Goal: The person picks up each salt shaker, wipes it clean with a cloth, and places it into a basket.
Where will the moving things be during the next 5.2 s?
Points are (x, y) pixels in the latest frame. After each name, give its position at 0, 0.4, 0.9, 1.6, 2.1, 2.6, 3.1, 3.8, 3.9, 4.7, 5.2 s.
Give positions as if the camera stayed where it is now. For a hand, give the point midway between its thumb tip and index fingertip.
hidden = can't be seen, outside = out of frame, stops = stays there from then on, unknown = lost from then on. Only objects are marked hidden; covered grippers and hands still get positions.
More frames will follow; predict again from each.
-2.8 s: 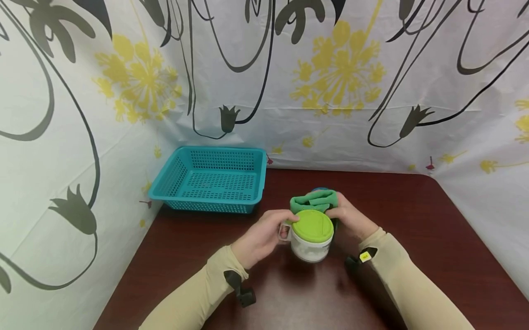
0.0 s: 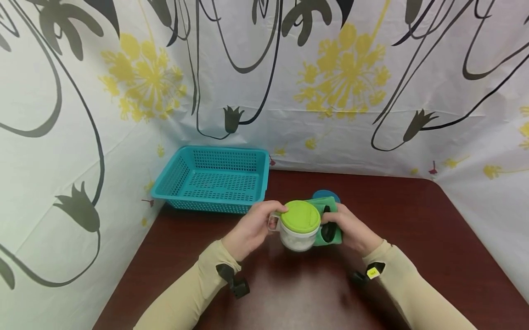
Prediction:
salt shaker with green lid: (299, 225) (298, 222) (293, 215) (296, 221) (300, 227) (296, 222) (294, 219) (292, 218) (293, 219) (298, 224) (298, 220)
green cloth: (325, 221) (322, 232) (310, 255) (314, 252) (326, 230) (316, 240) (303, 251) (299, 261) (301, 259) (318, 245) (304, 250)
left hand: (290, 211) (289, 208) (283, 203) (287, 208) (292, 212) (286, 209) (284, 205) (282, 205) (282, 205) (287, 208) (288, 206)
right hand: (323, 219) (323, 225) (319, 247) (323, 242) (327, 225) (319, 230) (314, 242) (310, 255) (311, 252) (315, 229) (309, 233)

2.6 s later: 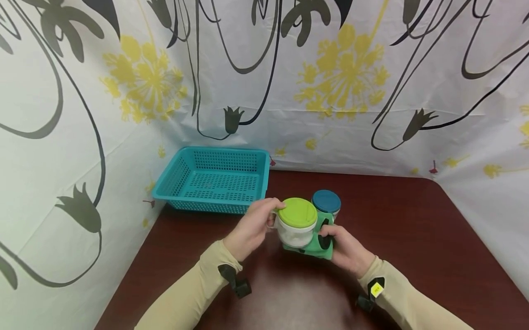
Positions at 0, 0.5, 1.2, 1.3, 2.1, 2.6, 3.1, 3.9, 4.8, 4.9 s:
salt shaker with green lid: (297, 222) (294, 219) (292, 218) (293, 219) (298, 223) (298, 219) (290, 215) (295, 222) (271, 192) (265, 186)
green cloth: (317, 239) (303, 251) (300, 261) (302, 259) (319, 244) (305, 250) (301, 255) (318, 253) (335, 248) (339, 248)
left hand: (287, 208) (284, 205) (282, 205) (282, 205) (288, 208) (288, 206) (281, 204) (285, 217) (262, 185) (257, 179)
right hand: (320, 229) (315, 242) (311, 254) (312, 252) (315, 228) (310, 233) (316, 251) (329, 248) (342, 242) (346, 241)

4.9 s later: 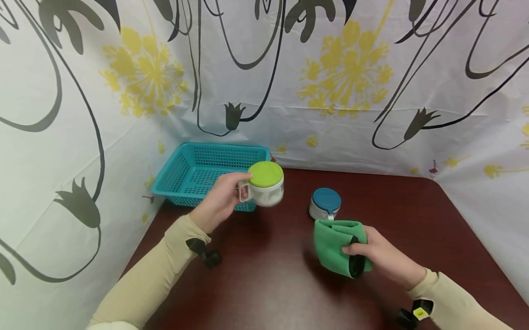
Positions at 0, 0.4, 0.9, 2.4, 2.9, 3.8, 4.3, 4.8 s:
salt shaker with green lid: (265, 183) (245, 168) (225, 158) (210, 170) stops
green cloth: (339, 247) (358, 245) (379, 243) stops
left hand: (258, 177) (236, 161) (220, 153) (204, 161) (197, 167) (214, 152) (257, 151) (301, 190)
right hand: (345, 239) (359, 237) (380, 236) stops

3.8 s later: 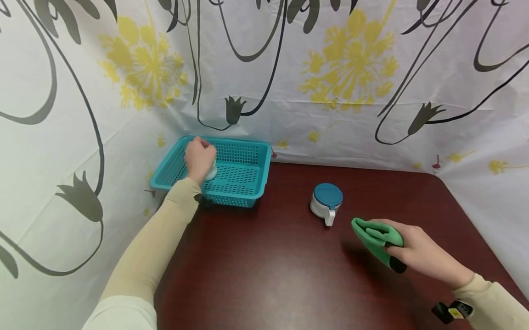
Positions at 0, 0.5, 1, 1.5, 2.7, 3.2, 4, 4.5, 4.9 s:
salt shaker with blue lid: (326, 201) (326, 201) (326, 201) (326, 201) (329, 201) (325, 205) (322, 210) stops
green cloth: (378, 241) (381, 241) (382, 240) (378, 232) (379, 232) (376, 232) (350, 216) (340, 222) (342, 222)
left hand: (215, 147) (258, 146) (303, 186) (325, 210) (335, 208) (328, 209) (324, 216) (322, 221) (323, 222)
right hand: (382, 236) (384, 235) (384, 234) (382, 228) (383, 229) (381, 228) (356, 215) (340, 224) (344, 220)

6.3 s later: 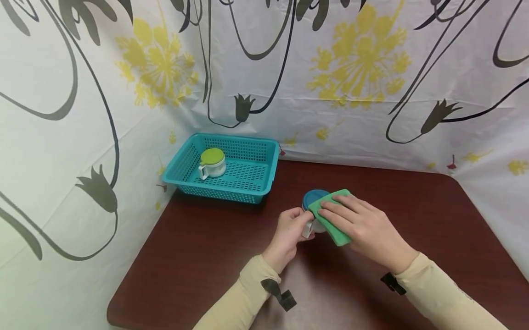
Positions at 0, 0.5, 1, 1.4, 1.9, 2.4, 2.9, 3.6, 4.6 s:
salt shaker with blue lid: (315, 210) (315, 211) (317, 213) (317, 213) (316, 213) (312, 215) (313, 215) (318, 216) (314, 223)
green cloth: (331, 216) (331, 218) (340, 204) (345, 201) (337, 204) (324, 213) (324, 214) (337, 201) (322, 209)
right hand: (333, 217) (332, 220) (343, 208) (348, 202) (339, 206) (325, 217) (325, 219) (340, 206) (325, 214)

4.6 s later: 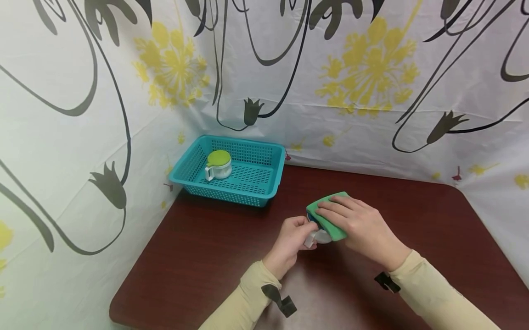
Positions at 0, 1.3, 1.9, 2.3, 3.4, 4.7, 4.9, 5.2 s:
salt shaker with blue lid: (320, 228) (327, 225) (326, 227) (324, 232) (312, 197) (316, 201) (316, 201) (311, 198)
green cloth: (328, 214) (339, 206) (336, 207) (328, 213) (334, 224) (358, 208) (341, 208) (331, 208)
left hand: (321, 228) (322, 232) (324, 233) (319, 232) (309, 207) (312, 207) stops
right hand: (331, 219) (343, 209) (339, 210) (329, 217) (331, 227) (358, 205) (346, 205) (334, 208)

